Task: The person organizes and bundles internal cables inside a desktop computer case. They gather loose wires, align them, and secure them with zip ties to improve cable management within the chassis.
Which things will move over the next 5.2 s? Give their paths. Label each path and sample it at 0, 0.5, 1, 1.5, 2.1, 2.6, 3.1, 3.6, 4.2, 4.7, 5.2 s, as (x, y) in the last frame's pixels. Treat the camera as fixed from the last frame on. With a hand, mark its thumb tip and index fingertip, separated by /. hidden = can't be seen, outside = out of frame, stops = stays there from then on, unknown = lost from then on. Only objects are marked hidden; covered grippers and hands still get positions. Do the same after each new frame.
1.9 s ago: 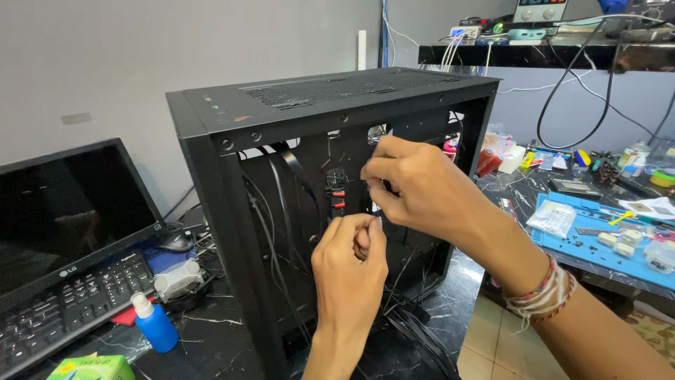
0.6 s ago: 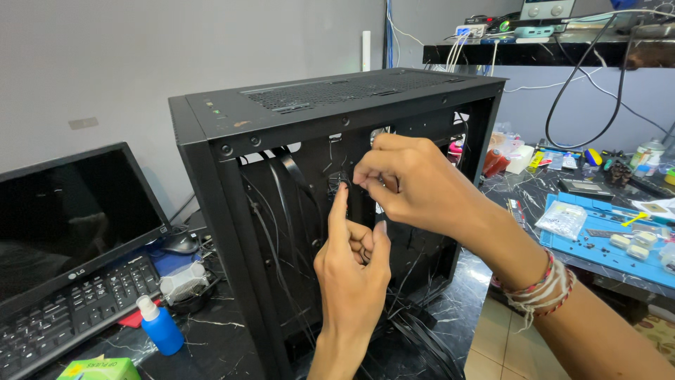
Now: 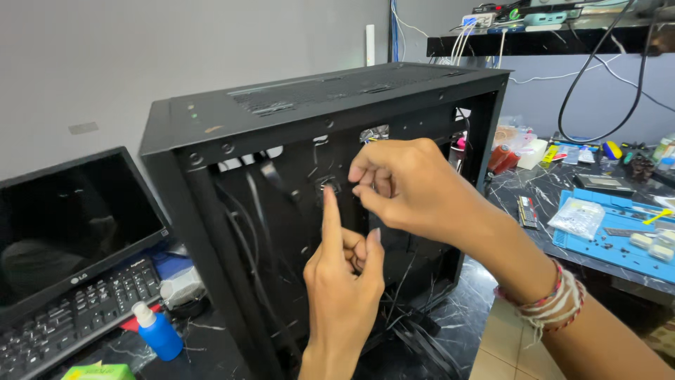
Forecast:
black cable tie: (347, 187) (356, 180) (346, 185) (343, 187) (342, 191) (342, 192) (339, 190) (348, 194) (360, 220) (362, 209) (356, 212)
thin black cable: hidden hidden hidden hidden (339, 185) (338, 188) (338, 194) (338, 198) (341, 199) (339, 185) (340, 189)
left hand: (375, 240)/(324, 189) (377, 232)/(337, 184) (376, 232)/(334, 186) (375, 232)/(338, 192) (339, 213)/(334, 202) (330, 218)/(328, 207) (329, 208)/(316, 191) (323, 217)/(317, 218) (349, 225)/(347, 230) (345, 219)/(339, 192) (336, 234)/(346, 199)
right hand: (363, 190)/(358, 186) (376, 179)/(364, 181) (373, 182)/(356, 187) (357, 183)/(352, 187) (360, 192)/(355, 195) (353, 201)/(356, 198) (351, 190)/(352, 181) (365, 197)/(363, 194) (365, 222)/(371, 221) (368, 213)/(362, 215) (362, 218)/(358, 219)

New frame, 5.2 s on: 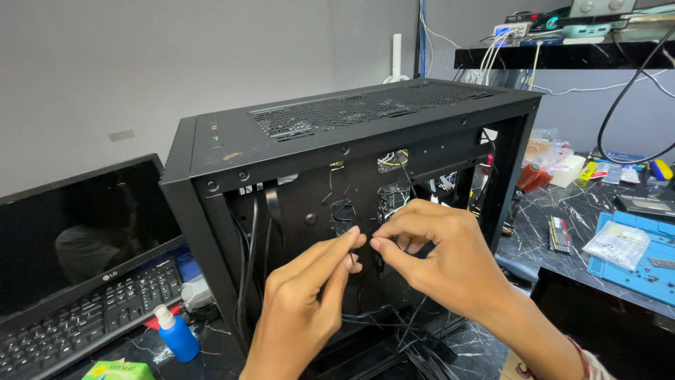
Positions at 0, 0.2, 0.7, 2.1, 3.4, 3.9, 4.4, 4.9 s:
black cable tie: (370, 239) (391, 230) (365, 219) (358, 215) (385, 233) (380, 223) (378, 224) (379, 217)
left hand: (348, 262)/(359, 228) (341, 255)/(355, 238) (343, 231)/(351, 224) (342, 223)/(348, 221) (348, 220)/(366, 207) (349, 245)/(365, 242) (355, 239)/(360, 233) (355, 230)/(361, 227)
right hand: (376, 245)/(372, 245) (381, 240)/(373, 226) (379, 228)/(377, 230) (369, 223)/(363, 218) (396, 248)/(392, 251) (388, 234)/(388, 232) (379, 237)/(393, 223) (381, 228)/(391, 215)

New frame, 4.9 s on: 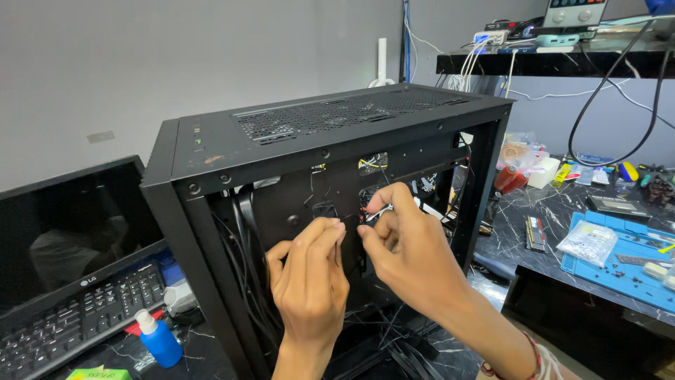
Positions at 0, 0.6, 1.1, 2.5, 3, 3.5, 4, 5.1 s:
black cable tie: (360, 220) (359, 224) (362, 228) (360, 233) (359, 234) (385, 288) (368, 283) (344, 272)
thin black cable: (336, 212) (336, 215) hidden (339, 223) (337, 222) (342, 254) (342, 254) (336, 250)
left hand: (335, 232)/(341, 229) (329, 233)/(335, 230) (330, 227)/(341, 222) (340, 244)/(347, 242) (340, 247)/(347, 244) (335, 282)/(335, 276) (350, 305)/(326, 307) (334, 283)/(330, 285)
right hand: (362, 230)/(371, 217) (362, 237)/(371, 222) (364, 239)/(370, 228) (364, 237)/(374, 227) (362, 242)/(370, 231) (397, 256)/(388, 263) (360, 289)/(365, 279) (347, 279)/(341, 267)

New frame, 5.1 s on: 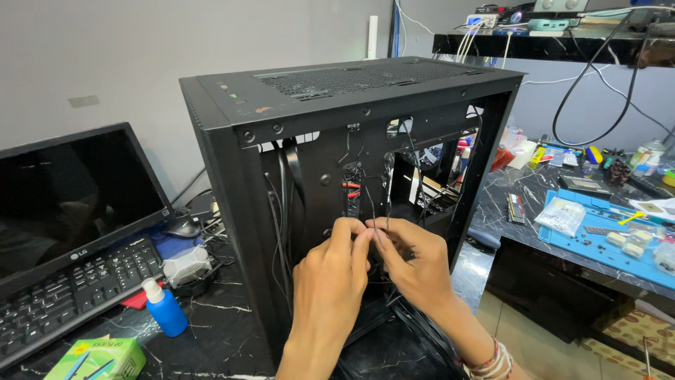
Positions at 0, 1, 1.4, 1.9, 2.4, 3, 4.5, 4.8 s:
black cable tie: (376, 227) (386, 224) (381, 225) (381, 240) (387, 235) (395, 241) (386, 235) (388, 238)
left hand: (368, 236)/(363, 239) (362, 236)/(353, 210) (359, 228)/(356, 211) (353, 224)/(356, 225) (354, 231)/(356, 233) (358, 226)/(358, 227) (358, 220)/(359, 209) (360, 222)/(365, 216)
right hand: (377, 234)/(370, 224) (381, 214)/(375, 213) (379, 212)/(374, 208) (373, 244)/(390, 231) (379, 232)/(385, 251) (390, 244)/(385, 249) (376, 229)/(390, 252) (379, 234)/(396, 258)

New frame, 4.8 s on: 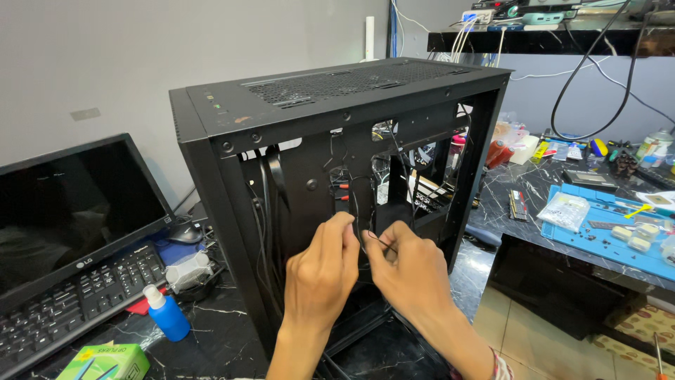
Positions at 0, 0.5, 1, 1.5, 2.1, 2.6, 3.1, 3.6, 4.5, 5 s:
black cable tie: (377, 240) (372, 237) (368, 236) (370, 235) (365, 243) (364, 247) (361, 247) (362, 249) (369, 248) (372, 246)
thin black cable: (355, 208) (355, 208) (355, 207) (357, 208) (356, 206) (355, 216) (351, 221) (350, 214) (357, 207) (357, 206)
left hand: (344, 226)/(349, 219) (341, 240)/(341, 230) (367, 249)/(358, 225) (336, 231)/(347, 217) (352, 232)/(349, 215) (332, 234)/(334, 228) (333, 240)/(336, 230) (326, 228)/(330, 249) (333, 226)/(344, 222) (340, 221)/(351, 215)
right hand: (367, 236)/(385, 259) (369, 237)/(383, 257) (365, 240)/(384, 261) (363, 237)/(382, 259) (368, 250)/(375, 279) (366, 254)/(374, 284) (362, 256)/(370, 289) (365, 256)/(372, 284) (374, 256)/(381, 282) (371, 259)/(382, 285)

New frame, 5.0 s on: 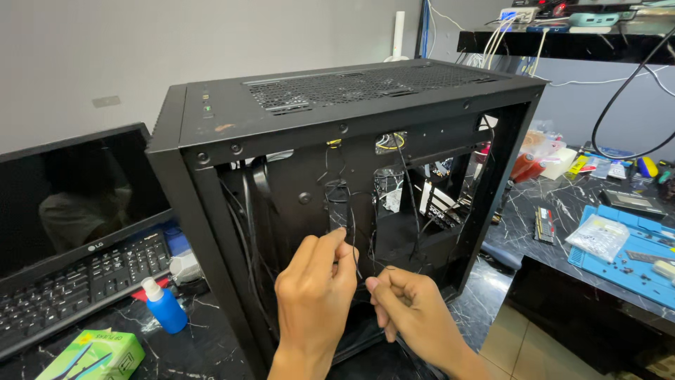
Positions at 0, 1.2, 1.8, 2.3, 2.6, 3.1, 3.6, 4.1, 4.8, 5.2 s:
black cable tie: (369, 267) (369, 259) (369, 258) (368, 259) (377, 236) (358, 232) (365, 250) (364, 257) (376, 266) (368, 245)
left hand: (334, 240)/(345, 235) (332, 240)/(349, 225) (341, 235)/(355, 228) (341, 232)/(353, 221) (347, 233)/(352, 227) (346, 239)/(349, 232) (346, 234)/(347, 232) (334, 229)/(345, 228) (331, 233)/(344, 230) (337, 233)/(345, 232)
right hand: (367, 281)/(376, 310) (369, 276)/(389, 295) (370, 277)/(388, 296) (367, 277)/(387, 297) (382, 254)/(381, 248) (364, 238)/(363, 234) (381, 269)/(376, 272) (360, 273)/(368, 277) (368, 263)/(387, 252) (372, 253)/(369, 245)

